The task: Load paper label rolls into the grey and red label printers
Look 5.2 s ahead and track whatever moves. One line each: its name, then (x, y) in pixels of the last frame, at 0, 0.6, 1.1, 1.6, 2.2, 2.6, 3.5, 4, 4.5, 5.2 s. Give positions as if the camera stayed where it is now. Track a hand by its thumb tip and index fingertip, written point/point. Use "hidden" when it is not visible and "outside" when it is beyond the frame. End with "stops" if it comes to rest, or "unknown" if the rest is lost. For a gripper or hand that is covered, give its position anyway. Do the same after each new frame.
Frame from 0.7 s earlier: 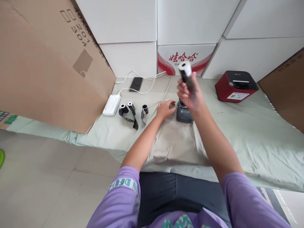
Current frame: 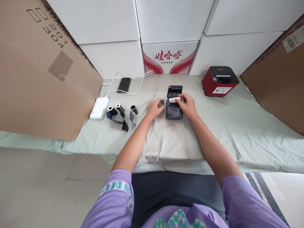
grey label printer: (174, 109) (174, 109) (174, 110) (174, 109) (200, 104) (229, 110) stops
red label printer: (219, 82) (219, 82) (219, 82) (219, 82) (219, 82) (219, 82) (219, 82) (198, 80) (173, 106) (172, 107)
left hand: (163, 107)/(165, 102) (163, 106)/(165, 102) (166, 104)/(166, 102) (165, 104)/(166, 102) (163, 104)/(164, 102) (163, 104)/(164, 103) (212, 78)/(210, 76) (182, 81)/(186, 77) (162, 105)/(168, 99) (163, 105)/(165, 97)
right hand: (176, 99)/(176, 98) (180, 94)/(178, 92) (177, 103)/(175, 96) (179, 107)/(177, 102) (191, 112)/(202, 104) (223, 111)/(245, 103) unknown

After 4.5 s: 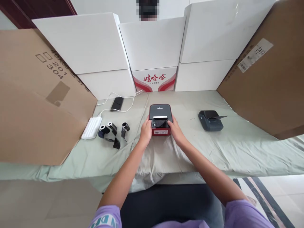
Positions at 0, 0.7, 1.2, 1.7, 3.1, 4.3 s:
white label roll with long dark tail: hidden (160, 118) (160, 118) (161, 117) (160, 118) (108, 118)
left hand: (151, 120)/(156, 114) (152, 120)/(154, 112) (147, 117)/(149, 110) (157, 118)/(158, 117) (158, 118)/(159, 116) (110, 115)/(107, 109)
right hand: (168, 120)/(167, 113) (170, 112)/(167, 108) (169, 102)/(167, 107) (169, 101)/(167, 107) (167, 106)/(166, 104) (167, 103)/(165, 103)

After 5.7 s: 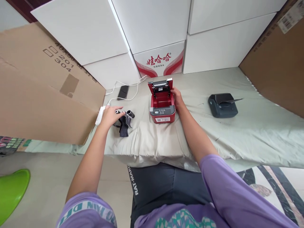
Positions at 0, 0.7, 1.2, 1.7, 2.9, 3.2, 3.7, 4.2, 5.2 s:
red label printer: (162, 107) (162, 107) (162, 108) (162, 107) (163, 106) (163, 106) (164, 107) (174, 96) (212, 78)
thin black label roll: (130, 115) (144, 97) (161, 103) (163, 103) hidden hidden hidden hidden hidden
white label roll with long dark tail: (119, 113) (122, 114) (125, 114) stops
left hand: (125, 112)/(124, 108) (141, 103)/(138, 95) (160, 103)/(160, 100) (153, 95)/(154, 97) (158, 102)/(160, 102) (156, 99)/(158, 94) (157, 103)/(158, 98) (178, 109)/(160, 86) (215, 111)/(205, 90)
right hand: (170, 89)/(169, 89) (170, 89)/(169, 89) (170, 89)/(168, 89) (171, 87)/(171, 88) (169, 94)/(165, 93) (169, 97)/(165, 93) (168, 98)/(165, 92) (175, 111)/(175, 87) (233, 90)/(227, 90)

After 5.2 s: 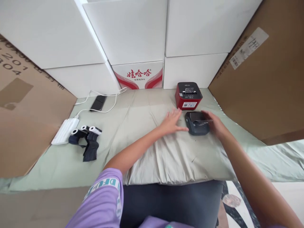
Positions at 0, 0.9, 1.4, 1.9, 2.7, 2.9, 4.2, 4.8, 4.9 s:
grey label printer: (198, 123) (138, 121) (139, 122) (141, 122) (140, 122) (140, 122) (142, 122) (144, 117) (144, 119)
white label roll with dark tail: hidden hidden hidden hidden hidden hidden (146, 115) (100, 108) (100, 114)
left hand: (190, 128)/(182, 106) (144, 132)/(139, 116) (146, 134)/(138, 115) (145, 134)/(140, 116) (144, 133)/(138, 116) (143, 133)/(138, 116) (144, 133)/(139, 116) (141, 130)/(140, 118) (139, 128)/(139, 117)
right hand: (204, 108)/(200, 107) (147, 113)/(144, 109) (148, 115)/(147, 109) unknown

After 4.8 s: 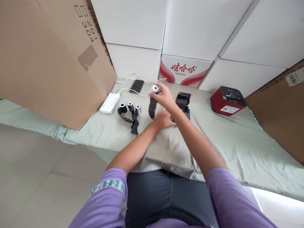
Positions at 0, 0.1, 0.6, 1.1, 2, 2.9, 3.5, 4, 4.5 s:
grey label printer: (183, 111) (182, 113) (182, 113) (182, 113) (181, 114) (182, 113) (182, 114) (182, 112) (222, 117)
black label roll with white end: (123, 108) (123, 108) (123, 108) (120, 104) (181, 105) hidden hidden hidden hidden
white label roll with dark tail: (155, 91) (147, 97) (146, 101) (144, 105) stops
right hand: (150, 94)/(150, 89) (145, 101)/(143, 97) (126, 108)/(123, 102) (120, 104)/(120, 103) (182, 103)/(179, 102) (187, 102)/(184, 101) (183, 109)/(181, 103) (172, 118)/(185, 108) (210, 124)/(228, 115)

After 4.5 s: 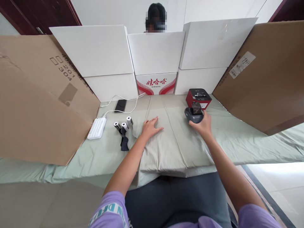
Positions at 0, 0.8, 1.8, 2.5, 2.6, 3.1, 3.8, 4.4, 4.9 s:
grey label printer: (194, 114) (204, 120) (204, 120) (204, 120) (203, 119) (201, 101) stops
red label printer: (199, 99) (196, 100) (160, 121) (161, 124) stops
right hand: (189, 122)/(200, 110) (190, 100)/(205, 93) (152, 132)/(169, 115) (194, 125)/(216, 119) (196, 125)/(216, 118) (197, 106)/(210, 102) (174, 122)/(170, 114) (176, 123)/(171, 115) (177, 122)/(171, 114)

